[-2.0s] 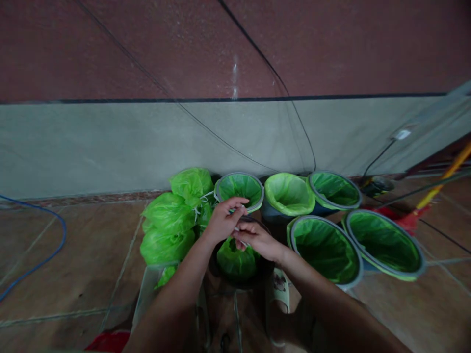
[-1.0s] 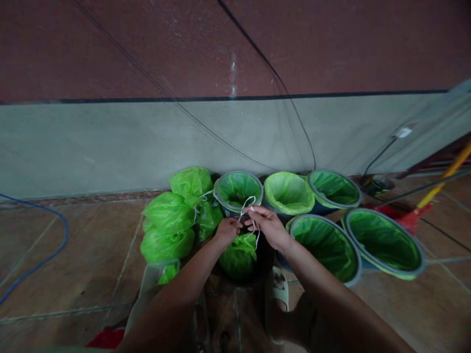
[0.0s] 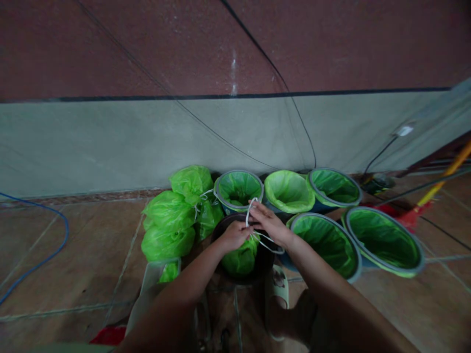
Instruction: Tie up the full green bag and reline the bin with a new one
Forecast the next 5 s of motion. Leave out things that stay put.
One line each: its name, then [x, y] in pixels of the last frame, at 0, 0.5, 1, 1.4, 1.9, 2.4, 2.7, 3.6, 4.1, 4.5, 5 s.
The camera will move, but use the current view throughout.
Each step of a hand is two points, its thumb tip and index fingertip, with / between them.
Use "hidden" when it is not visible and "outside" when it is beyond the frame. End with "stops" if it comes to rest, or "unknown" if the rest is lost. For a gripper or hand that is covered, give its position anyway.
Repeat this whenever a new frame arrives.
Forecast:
left hand: [254, 229]/[253, 239] [244, 224]/[245, 225] [245, 228]/[253, 224] [241, 223]/[249, 223] [245, 220]/[250, 218] [236, 224]/[238, 227] [244, 219]/[243, 224] [250, 227]/[251, 230] [250, 228]/[251, 231] [248, 223]/[250, 227] [247, 220]/[247, 224]
right hand: [250, 212]/[246, 204] [248, 228]/[241, 217] [257, 206]/[256, 213] [246, 219]/[247, 224] [248, 222]/[247, 221] [263, 221]/[259, 222] [253, 216]/[253, 219] [250, 220]/[249, 222] [253, 214]/[248, 212] [254, 215]/[253, 206] [251, 228]/[244, 217]

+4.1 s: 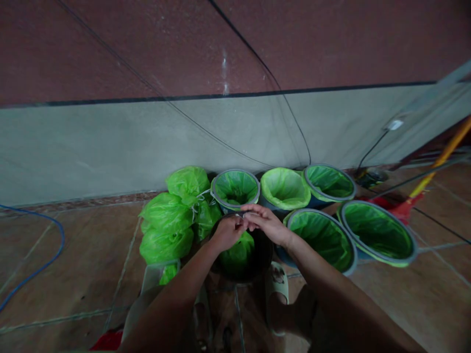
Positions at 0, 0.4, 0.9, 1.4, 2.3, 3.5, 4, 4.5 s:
full green drawstring bag: [237, 252] [239, 252] [238, 252] [236, 252] [238, 255] [238, 255] [243, 241] [241, 254]
left hand: [246, 227]/[248, 230] [245, 222]/[247, 225] [243, 219]/[244, 222] [244, 223]/[241, 223] [243, 224]/[242, 223] [238, 239]/[239, 226] [240, 223]/[244, 226] [232, 214]/[234, 221]
right hand: [248, 213]/[244, 211] [250, 214]/[249, 205] [247, 226]/[241, 216] [245, 227]/[246, 230] [243, 226]/[243, 231] [248, 238]/[244, 239] [251, 211]/[253, 199] [236, 240]/[236, 243]

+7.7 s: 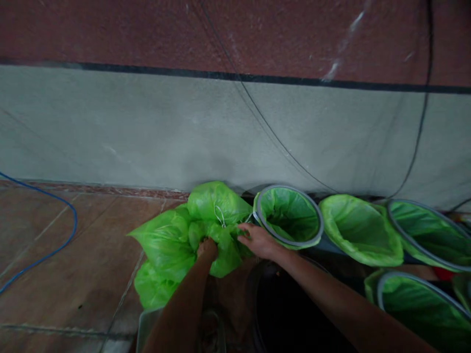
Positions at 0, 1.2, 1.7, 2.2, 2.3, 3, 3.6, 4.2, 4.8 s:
full green drawstring bag: [217, 247] [219, 258] stops
right hand: [241, 238]/[239, 228] [307, 286]/[298, 282] outside outside outside unknown

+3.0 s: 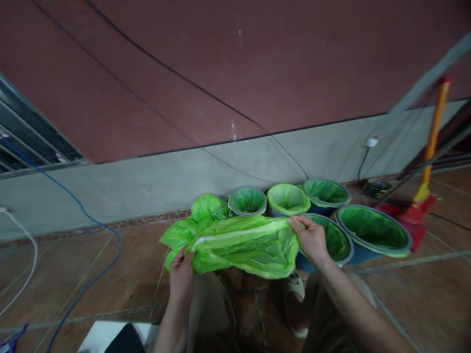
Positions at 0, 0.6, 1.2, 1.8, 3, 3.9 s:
new green bin liner: [247, 245] [252, 271] [276, 251] [277, 243] [294, 226] [291, 219]
left hand: [195, 250]/[195, 244] [214, 253]/[218, 245] [256, 254]/[229, 230] [234, 247]/[232, 227] [235, 233]/[240, 234] [278, 244]/[283, 243]
right hand: [287, 219]/[289, 219] [248, 265]/[243, 254] [264, 254]/[257, 251] [314, 234]/[306, 229] [290, 262]/[279, 253] [296, 254]/[287, 243]

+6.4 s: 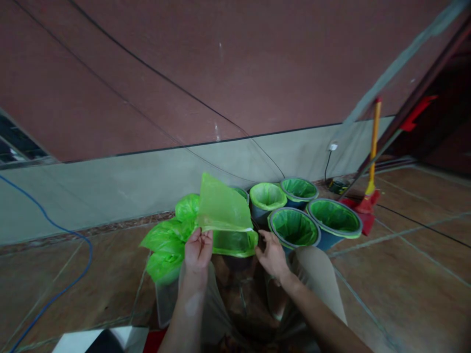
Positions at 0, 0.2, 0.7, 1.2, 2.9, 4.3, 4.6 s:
new green bin liner: [227, 218] [224, 220] [217, 224] [226, 225] [229, 222] [215, 280] [216, 270]
left hand: [200, 230]/[198, 222] [200, 230]/[198, 225] [173, 238]/[173, 232] [179, 240]/[177, 234] [161, 241]/[163, 231] [184, 282]/[183, 276] [183, 279]/[183, 274]
right hand: [258, 244]/[260, 231] [252, 242]/[253, 235] [274, 226]/[270, 222] [284, 222]/[280, 218] [273, 252]/[271, 258] [232, 226]/[236, 221] [231, 225]/[232, 235]

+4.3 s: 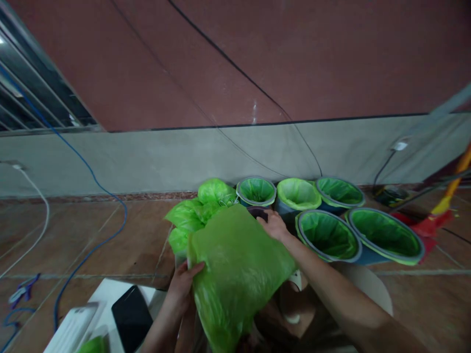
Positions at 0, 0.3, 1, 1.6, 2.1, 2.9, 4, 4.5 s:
new green bin liner: [237, 270] [238, 260] [249, 240] [257, 229] [255, 225] [254, 247] [232, 222] [259, 221]
left hand: [208, 266]/[206, 259] [207, 262]/[206, 256] [192, 235]/[187, 220] [192, 235]/[184, 207] [188, 231]/[194, 224] [177, 221]/[174, 226] [215, 215]/[213, 211] [261, 215]/[260, 215]
right hand: [258, 219]/[262, 214] [257, 217]/[256, 227] [306, 202]/[299, 193] [331, 230]/[320, 210] [324, 225]/[317, 223] [317, 214]/[308, 216] [267, 220]/[266, 218] [268, 214]/[266, 215]

